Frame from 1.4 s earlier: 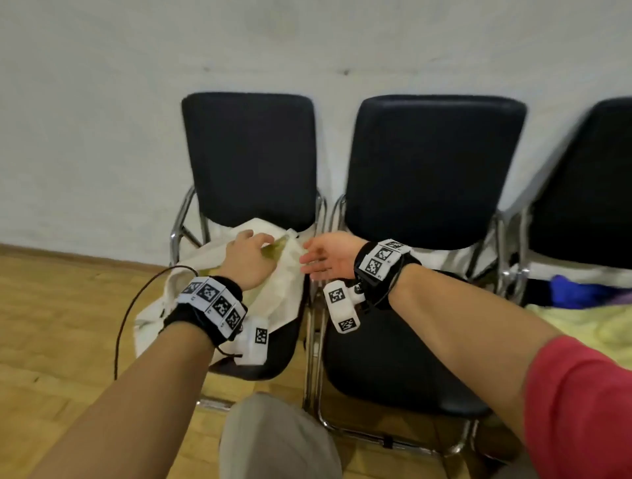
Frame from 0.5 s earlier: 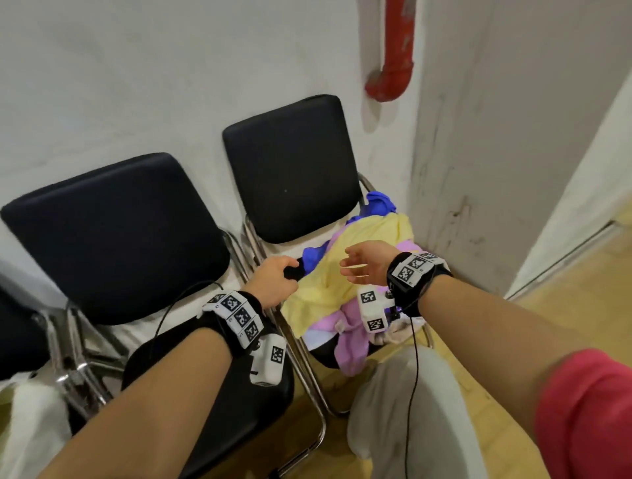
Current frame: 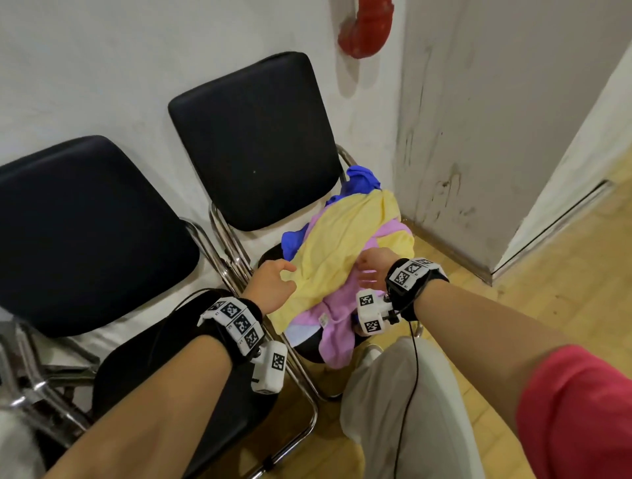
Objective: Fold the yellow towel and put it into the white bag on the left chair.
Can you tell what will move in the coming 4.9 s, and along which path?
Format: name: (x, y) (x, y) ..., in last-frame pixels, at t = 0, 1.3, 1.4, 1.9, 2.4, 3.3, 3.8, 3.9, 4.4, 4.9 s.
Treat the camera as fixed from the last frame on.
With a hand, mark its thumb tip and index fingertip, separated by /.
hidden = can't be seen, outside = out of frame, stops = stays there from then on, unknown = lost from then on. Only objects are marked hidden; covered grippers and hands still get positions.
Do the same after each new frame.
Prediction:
yellow towel: (331, 249) (281, 228) (262, 220) (102, 274) (6, 333) (63, 337) (46, 373) (51, 379) (66, 356) (86, 351)
left hand: (290, 284)/(295, 268) (230, 259)/(233, 239) (212, 252)/(213, 234) (80, 283)/(138, 305) outside/(32, 366) outside outside outside outside outside
right hand: (359, 266)/(355, 266) (274, 178)/(264, 175) (252, 171)/(242, 165) (48, 191)/(41, 192) outside (64, 289)/(80, 285) (63, 354)/(65, 343) (91, 335)/(83, 334) (112, 259)/(111, 243) (105, 227)/(97, 227)

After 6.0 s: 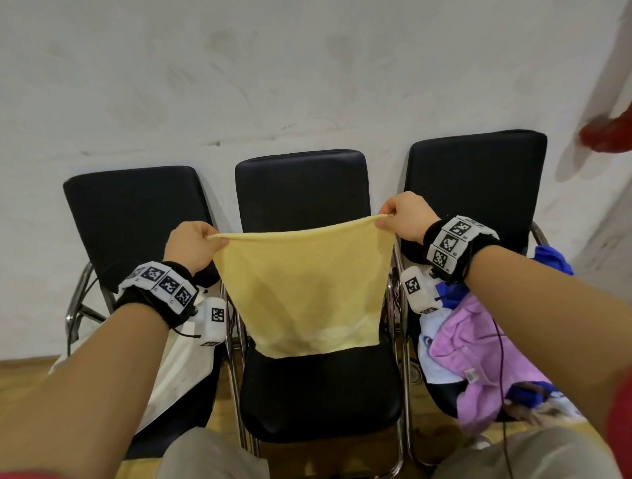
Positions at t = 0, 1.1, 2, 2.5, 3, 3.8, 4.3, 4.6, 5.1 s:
yellow towel: (308, 286) (316, 272) (329, 360) (333, 371) (331, 371) (328, 373) (329, 373) (328, 370) (329, 367)
left hand: (224, 237)/(222, 238) (244, 260)/(244, 261) (266, 408)/(265, 403) (280, 364)/(281, 364) (279, 343)/(269, 334) (268, 332)/(265, 333) (271, 332)/(271, 332) (272, 328)/(270, 329) (270, 312)/(270, 314)
right hand: (378, 219)/(379, 220) (378, 245)/(382, 243) (401, 378)/(400, 376) (383, 343)/(377, 342) (368, 315)/(365, 307) (366, 303)/(363, 303) (353, 319)/(352, 312) (360, 320)/(360, 317) (366, 294)/(361, 294)

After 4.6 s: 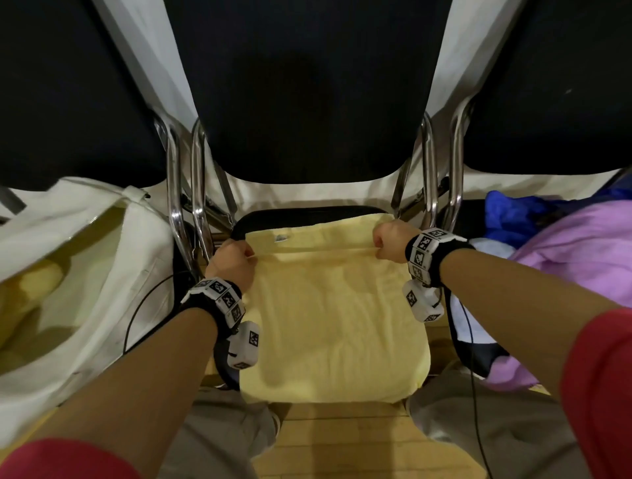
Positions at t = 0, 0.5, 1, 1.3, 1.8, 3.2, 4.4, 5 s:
yellow towel: (330, 311) (332, 311) (331, 313) (332, 313) (331, 311) (332, 317) (338, 366) (336, 374)
left hand: (254, 255)/(251, 255) (251, 235)/(250, 236) (251, 234)/(251, 233) (251, 231)/(251, 232) (256, 257)/(246, 244) (265, 406)/(261, 408) (230, 437)/(224, 453) (213, 397)/(219, 405)
right hand: (379, 251)/(380, 246) (394, 216)/(386, 213) (387, 214)/(383, 215) (387, 215)/(384, 211) (380, 238)/(375, 213) (426, 378)/(429, 375) (460, 402)/(456, 409) (479, 384)/(460, 370)

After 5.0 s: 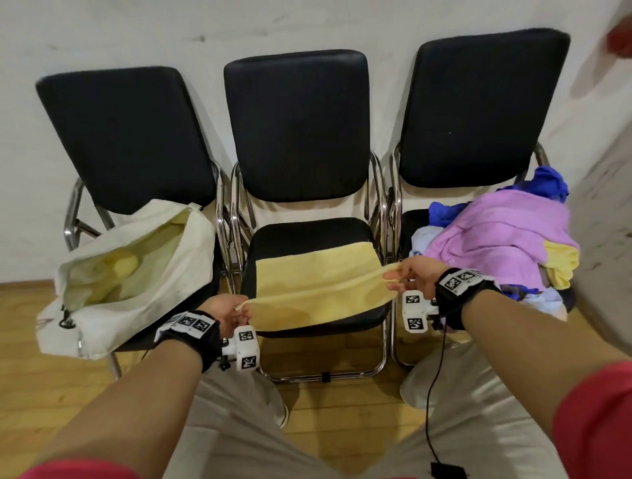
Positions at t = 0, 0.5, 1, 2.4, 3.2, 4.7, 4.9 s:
yellow towel: (320, 286) (321, 278) (318, 279) (317, 272) (323, 283) (296, 284) (298, 284)
left hand: (242, 304)/(247, 305) (258, 282)/(255, 275) (257, 262)/(258, 265) (269, 292)/(258, 296) (268, 316)/(257, 316) (283, 283)/(282, 272) (287, 286)/(288, 273)
right hand: (408, 282)/(395, 275) (378, 246)/(381, 248) (371, 244)/(375, 248) (372, 281)/(387, 278) (383, 281)/(387, 280) (313, 274)/(314, 269) (317, 274)/(317, 269)

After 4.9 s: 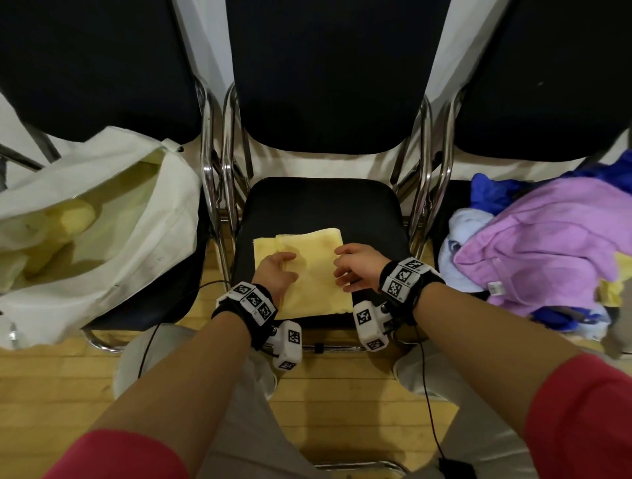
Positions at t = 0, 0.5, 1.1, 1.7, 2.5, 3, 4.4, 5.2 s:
yellow towel: (308, 272) (296, 275) (293, 274) (293, 266) (297, 264) (309, 283) (304, 277) (300, 264)
left hand: (294, 272)/(295, 254) (264, 289)/(268, 261) (256, 290)/(261, 264) (293, 309)/(297, 283) (292, 287)/(298, 289) (310, 302)/(303, 300) (280, 268)/(271, 264) (277, 278)/(269, 265)
right hand: (336, 264)/(334, 254) (325, 276)/(320, 264) (318, 304)/(308, 291) (320, 318)/(305, 299) (324, 307)/(312, 279) (341, 296)/(340, 291) (324, 260)/(339, 250) (296, 251)/(300, 221)

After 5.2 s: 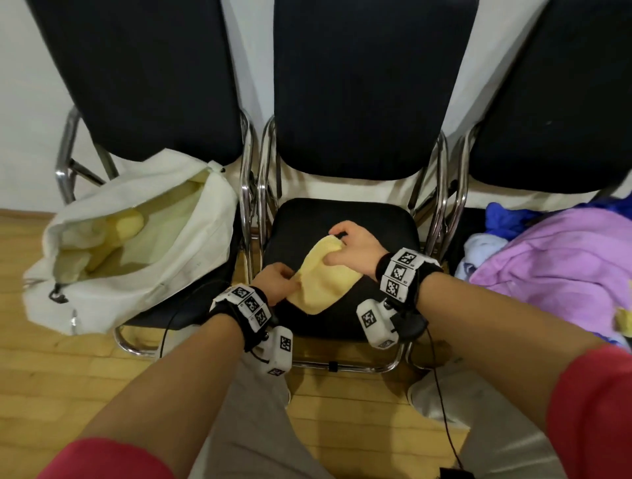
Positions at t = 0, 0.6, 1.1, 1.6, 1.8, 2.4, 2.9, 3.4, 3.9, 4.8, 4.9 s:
yellow towel: (325, 275) (244, 241) (144, 244) (152, 258) (139, 251) (140, 254) (111, 248) (111, 252) (112, 254) (110, 242) (110, 242)
white zippered bag: (133, 242) (133, 242) (133, 242) (148, 234) (159, 229) (165, 230) (169, 229) stops
left hand: (303, 286)/(295, 276) (247, 255)/(247, 231) (139, 237)/(152, 234) (60, 245)/(72, 240) (73, 248)/(77, 238) (53, 261)/(53, 234) (49, 267)/(59, 237) (53, 268)/(61, 236) (51, 274)/(66, 237) (68, 269)/(72, 237) (67, 268)/(71, 237)
right hand: (323, 261)/(327, 235) (230, 200)/(240, 169) (153, 238)/(148, 212) (150, 252)/(152, 234) (141, 238)/(149, 230) (134, 260)/(150, 243) (102, 242)/(122, 220) (103, 254)/(120, 243) (118, 263)/(114, 246) (94, 263)/(98, 268) (90, 264)/(92, 263)

